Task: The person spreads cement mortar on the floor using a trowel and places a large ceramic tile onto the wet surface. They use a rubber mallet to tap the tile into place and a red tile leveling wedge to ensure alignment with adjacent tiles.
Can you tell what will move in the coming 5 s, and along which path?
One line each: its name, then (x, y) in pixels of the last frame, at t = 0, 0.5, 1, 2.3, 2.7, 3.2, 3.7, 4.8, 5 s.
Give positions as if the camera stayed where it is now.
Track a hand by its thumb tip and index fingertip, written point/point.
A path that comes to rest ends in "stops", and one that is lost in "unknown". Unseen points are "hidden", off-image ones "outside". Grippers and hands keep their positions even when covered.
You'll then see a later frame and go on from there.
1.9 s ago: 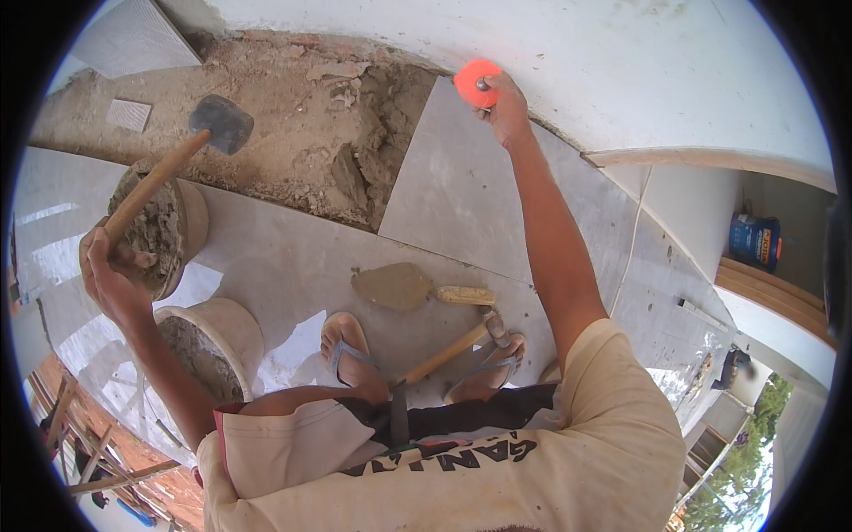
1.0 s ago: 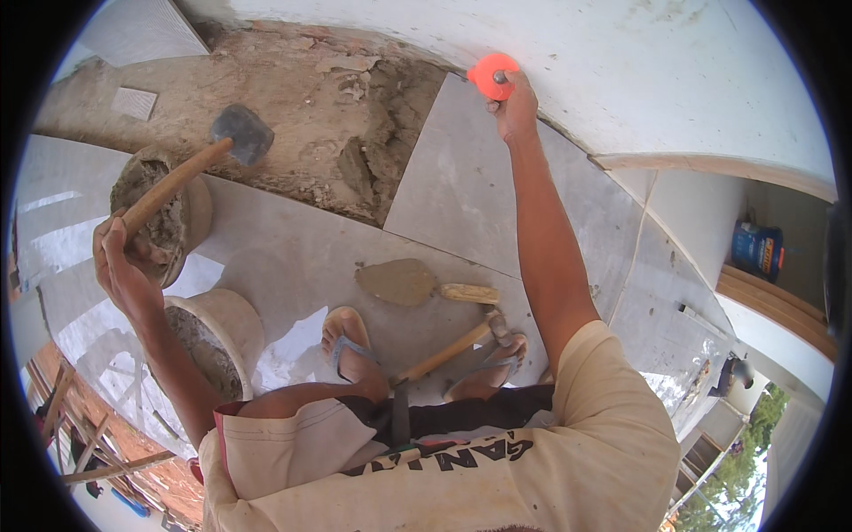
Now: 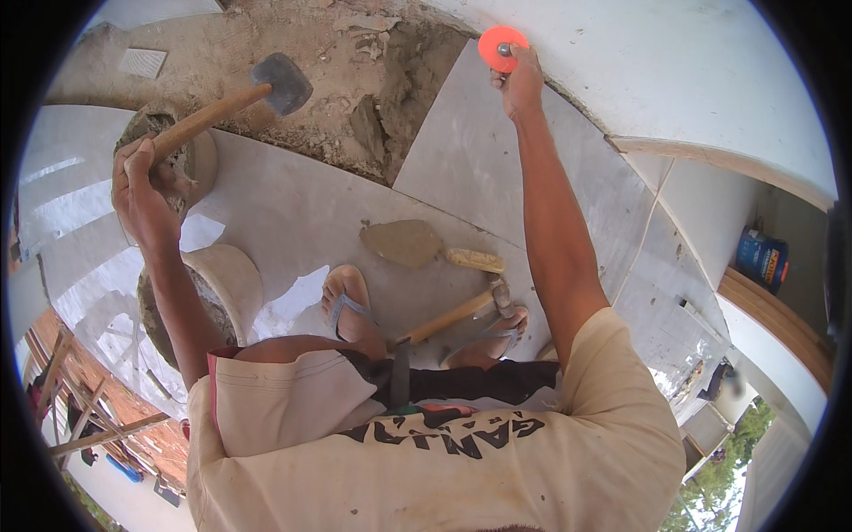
rubber mallet with wooden handle: (260, 92) (286, 89) (247, 72) (635, 232) (643, 178) (552, 131) (556, 104) (582, 196) (628, 251)
chisel with orange hand guard: (502, 49) (496, 42) (307, 193) (292, 245) stops
left hand: (143, 144)/(155, 135) (168, 125)/(180, 118) (128, 140)/(140, 131) (655, 158)/(624, 150) (525, 244)/(529, 197) (481, 172)/(469, 124) (472, 179)/(459, 133) (480, 227)/(493, 171) (504, 238)/(519, 186)
right hand: (514, 47)/(506, 46) (512, 37)/(503, 35) (313, 221)/(308, 208) (591, 207)/(569, 205) (603, 195)/(596, 192) (557, 167)/(570, 157) (560, 158)/(568, 154) (576, 242)/(581, 236) (602, 265)/(609, 262)

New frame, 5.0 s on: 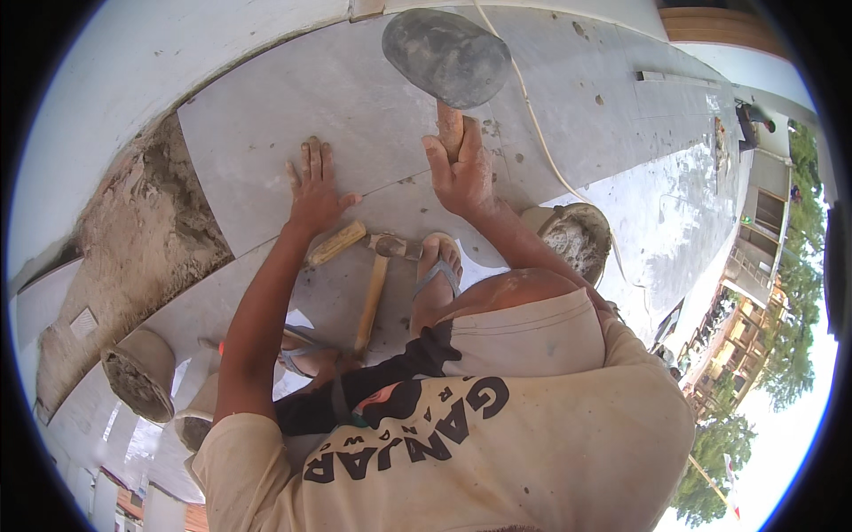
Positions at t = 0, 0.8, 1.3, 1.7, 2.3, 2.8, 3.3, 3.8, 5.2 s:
rubber mallet with wooden handle: (449, 96) (411, 66) (479, 34) (478, 26) outside (428, 27) (333, 74) (257, 132) (130, 258)
left hand: (357, 194)/(322, 146) (364, 191)/(330, 147) (382, 159)/(346, 115) (379, 156)/(342, 113) (379, 155)/(340, 114) (377, 154)/(342, 114) (301, 179)/(246, 175) (240, 209)/(215, 214) (206, 272)/(188, 296)
right hand: (428, 142)/(445, 126) (411, 110)/(431, 101) (475, 66)/(492, 68) (481, 49)/(494, 57) (495, 26)/(506, 35) (435, 72)/(446, 78) (341, 119)/(350, 99) (296, 141)/(307, 124) (168, 241)/(155, 222)

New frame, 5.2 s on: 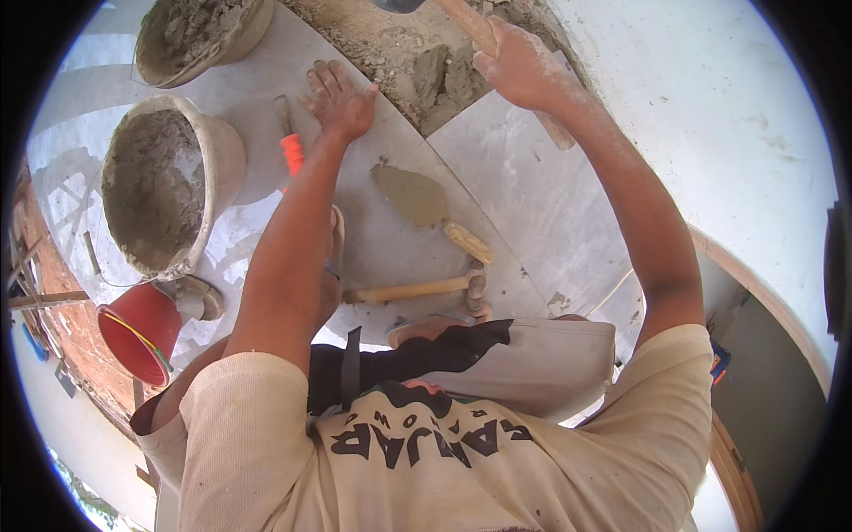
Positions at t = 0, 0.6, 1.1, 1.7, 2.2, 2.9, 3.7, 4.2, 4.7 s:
rubber mallet with wooden handle: (446, 5) (523, 132) (514, 179) (545, 166) (530, 183) (593, 200) (598, 285) (622, 291) (683, 340)
left hand: (375, 86)/(331, 63) (395, 97)/(366, 65) (433, 136)/(424, 122) (423, 140)/(419, 119) (424, 142)/(417, 120) (495, 214)/(529, 173) (516, 257)/(554, 224) unknown
right hand: (486, 77)/(491, 49) (543, 190)/(556, 170) (521, 215)/(534, 203) (537, 208)/(552, 198) (526, 225)/(539, 215) (576, 248)/(585, 243) (578, 295)/(583, 301) (601, 291)/(597, 297) (661, 320)/(653, 319)

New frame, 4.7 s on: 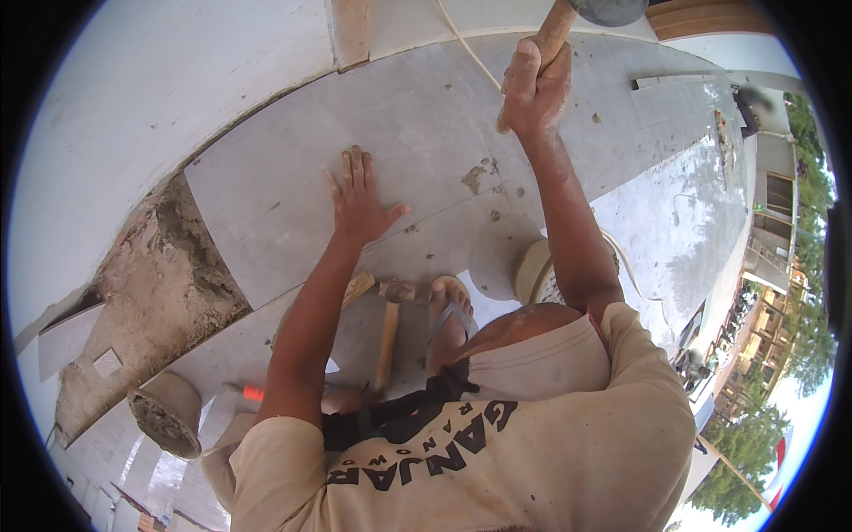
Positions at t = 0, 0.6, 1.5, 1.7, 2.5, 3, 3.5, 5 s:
rubber mallet with wooden handle: (568, 11) (465, 63) (468, 75) outside (479, 17) (462, 30) (458, 24) (444, 127)
right hand: (514, 51)/(520, 58) (471, 82)/(486, 85) (472, 85)/(484, 94) (494, 37)/(495, 50) (486, 57)/(491, 71) (478, 63)/(490, 79) (469, 61)/(478, 79) (475, 154)/(488, 147)

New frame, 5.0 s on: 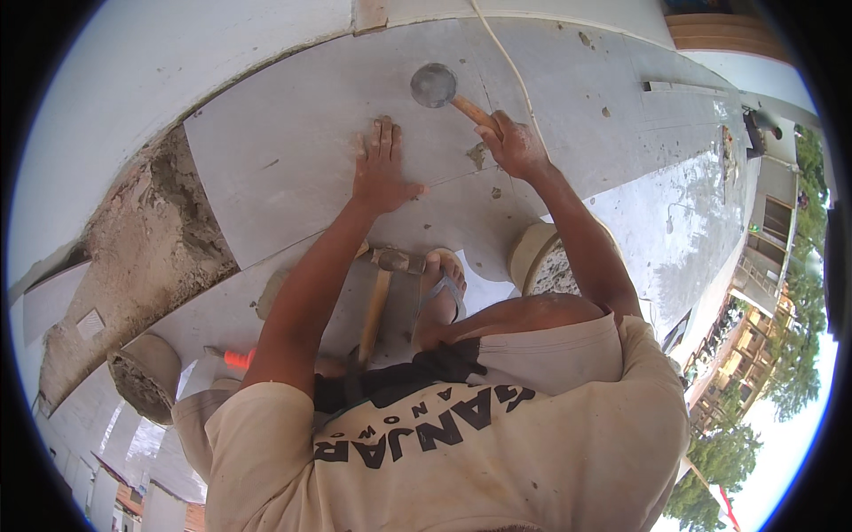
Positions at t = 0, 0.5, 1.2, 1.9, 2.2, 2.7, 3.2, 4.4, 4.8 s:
rubber mallet with wooden handle: (453, 100) (445, 108) (242, 175) (148, 270) (162, 256) (192, 227) (188, 241) (197, 242) (194, 249)
steel hammer with wooden handle: (378, 297) (378, 297) (378, 297) (378, 297) (385, 298) (235, 202) (139, 248) (174, 230) (155, 225)
left hand: (427, 185)/(395, 127) (420, 184)/(398, 131) (267, 192)/(279, 178) (161, 258)/(153, 249) (174, 247)/(166, 240) (196, 221)/(189, 214) (187, 237)/(179, 235) (203, 243)/(192, 242) (193, 245)/(185, 245)
right hand: (481, 128)/(495, 124) (472, 136)/(487, 136) (304, 218)/(308, 185) (392, 282)/(410, 288) (388, 268)/(397, 268) (234, 177)/(233, 146) (147, 244)/(150, 218) (181, 220)/(180, 214) (175, 220)/(175, 211)

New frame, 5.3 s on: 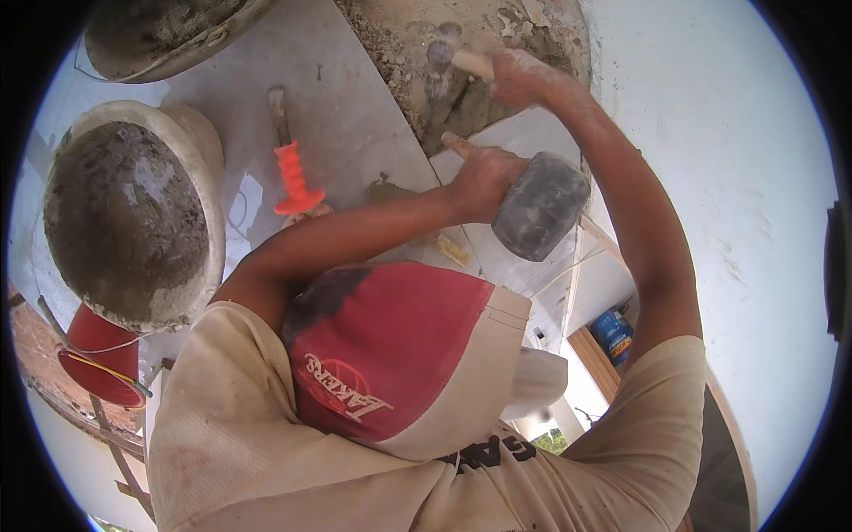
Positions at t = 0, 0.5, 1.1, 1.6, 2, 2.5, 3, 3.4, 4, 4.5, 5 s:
rubber mallet with wooden handle: (527, 197) (483, 160) (487, 91) (457, 80) (399, 90) (380, 97) (366, 103) (351, 90) (352, 97) stops
steel hammer with wooden handle: (491, 69) (572, 115) (536, 317) (445, 311) (438, 307) (451, 324) stops
mortar trowel with wooden handle: (403, 199) (403, 199) (403, 199) (403, 199) (403, 199) (403, 199) (403, 199) (403, 199) (401, 204) (431, 240) (455, 246)
left hand: (528, 210)/(529, 187) (494, 157)/(502, 144) (516, 104)/(513, 101) (456, 90)/(473, 78) (390, 106)/(373, 94) (380, 119)/(359, 106) (361, 120)/(340, 114) (345, 111)/(326, 103) (348, 117)/(328, 108) stops
right hand: (498, 94)/(490, 79) (545, 119)/(551, 94) (504, 300)/(510, 290) (407, 287)/(410, 278) (400, 280)/(406, 272) (458, 287)/(463, 280) (495, 293)/(495, 289) (471, 279)/(474, 274) (436, 252)/(446, 238) (451, 283)/(464, 267) (446, 294)/(461, 283)

